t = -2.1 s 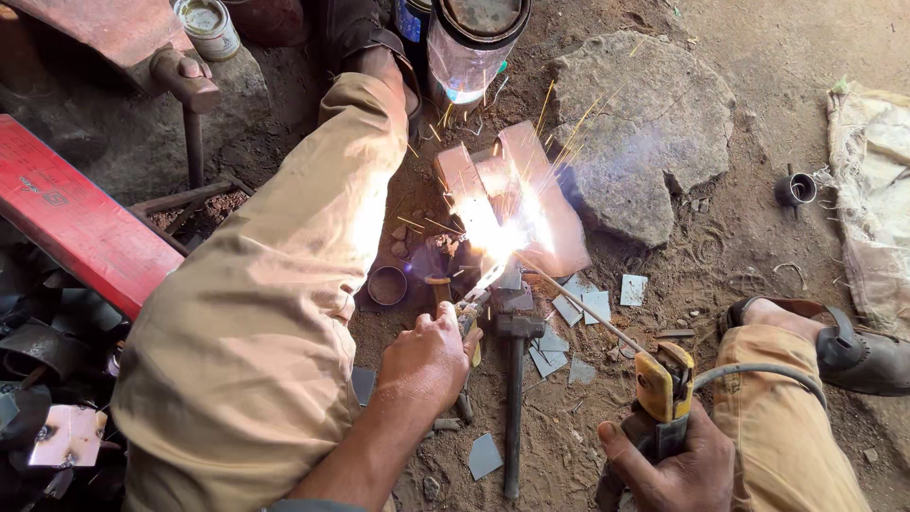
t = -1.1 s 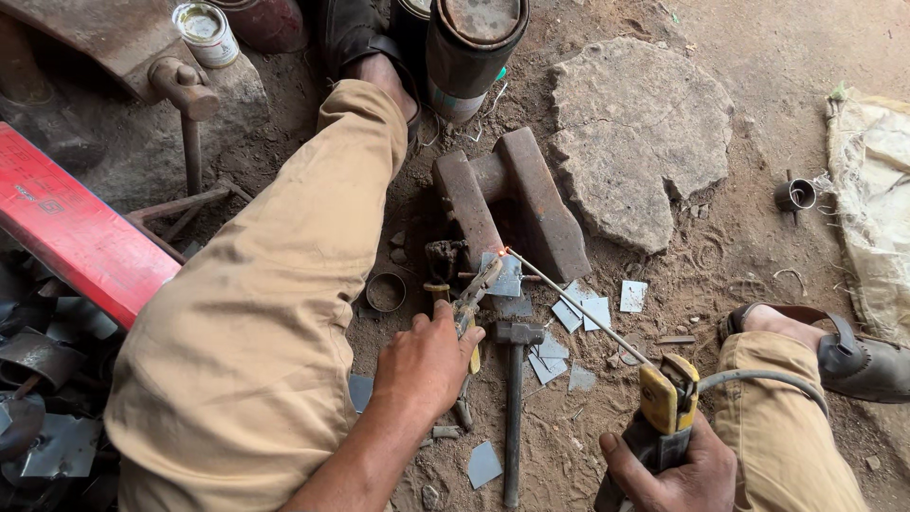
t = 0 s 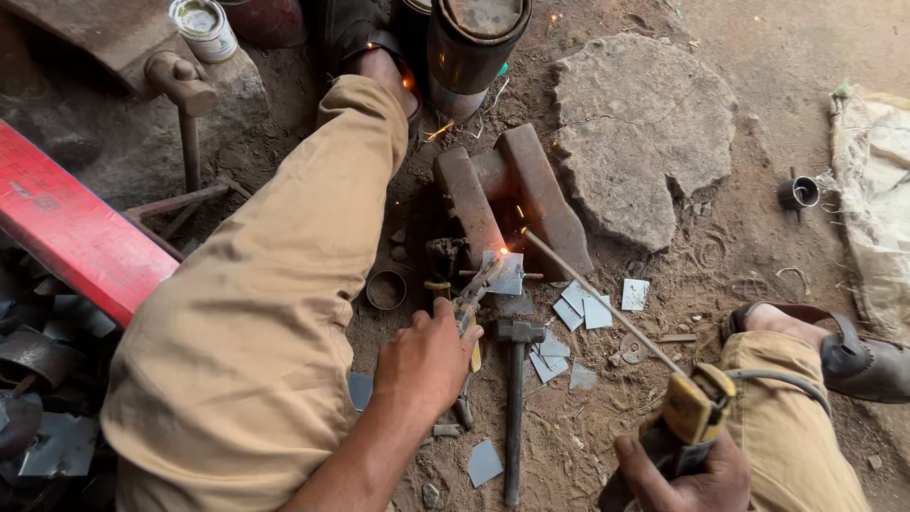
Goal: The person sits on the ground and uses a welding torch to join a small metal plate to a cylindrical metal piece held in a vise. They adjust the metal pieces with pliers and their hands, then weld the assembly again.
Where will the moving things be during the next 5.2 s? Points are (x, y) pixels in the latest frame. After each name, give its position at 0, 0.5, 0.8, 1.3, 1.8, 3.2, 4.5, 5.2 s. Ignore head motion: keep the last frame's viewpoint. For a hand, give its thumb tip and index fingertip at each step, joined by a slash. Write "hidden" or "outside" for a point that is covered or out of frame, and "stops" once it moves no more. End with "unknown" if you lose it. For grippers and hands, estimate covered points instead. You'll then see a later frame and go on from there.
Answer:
yellow and black electrode holder with welding rod: (691, 418) (667, 410) (661, 407) (691, 420) (674, 472) (596, 450) (600, 451) (637, 458)
metal pliers: (472, 297) (472, 297) (469, 301) (469, 298) (461, 301) (449, 299) (456, 299) (457, 299)
left hand: (477, 330)/(438, 313) (478, 333)/(434, 308) (476, 333)/(436, 310) (476, 332)/(437, 311) (456, 344)/(429, 314) (430, 336)/(425, 309) (439, 334)/(421, 303) (438, 334)/(422, 308)
right hand: (627, 445)/(656, 427) (610, 443)/(641, 420) (606, 440)/(633, 410) (624, 439)/(654, 407) (614, 477)/(644, 456) (563, 461)/(582, 451) (568, 457)/(582, 445) (590, 456)/(612, 447)

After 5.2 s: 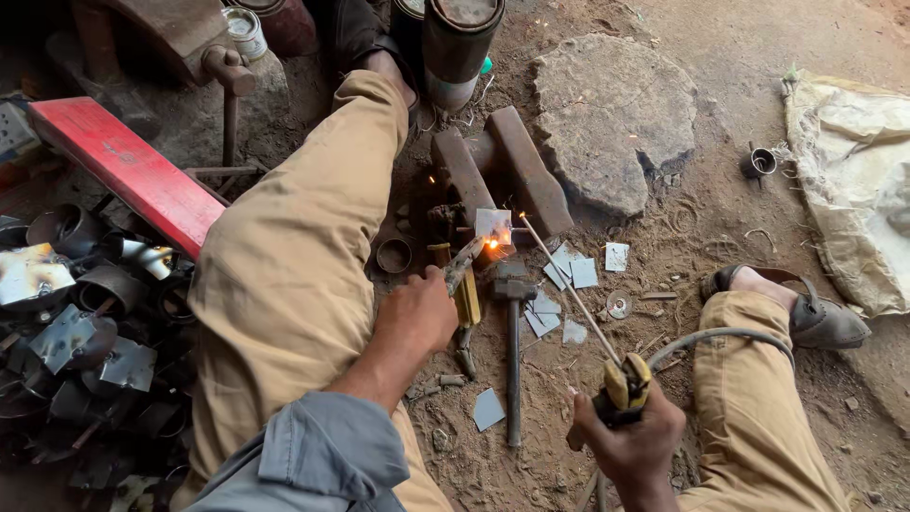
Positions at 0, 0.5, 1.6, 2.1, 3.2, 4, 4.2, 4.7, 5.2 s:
yellow and black electrode holder with welding rod: (624, 391) (631, 373) (598, 349) (586, 350) (598, 354) (590, 353) (594, 353) (632, 354) (654, 350)
metal pliers: (458, 267) (467, 275) (481, 277) (480, 277) (481, 277) (480, 279) (475, 283) (481, 278) (495, 291)
left hand: (442, 298)/(426, 279) (463, 306)/(437, 284) (461, 314)/(447, 277) (460, 314)/(447, 278) (462, 312)/(446, 277) (465, 311)/(450, 285) (464, 312)/(448, 277) (463, 313)/(446, 276) (484, 323)/(483, 307)
right hand: (583, 393)/(602, 385) (584, 386)/(610, 388) (562, 365)/(586, 354) (557, 368)/(577, 363) (564, 370)/(584, 360) (557, 371)/(577, 356) (561, 370)/(579, 357) (585, 368)/(611, 368) (603, 366)/(627, 369)

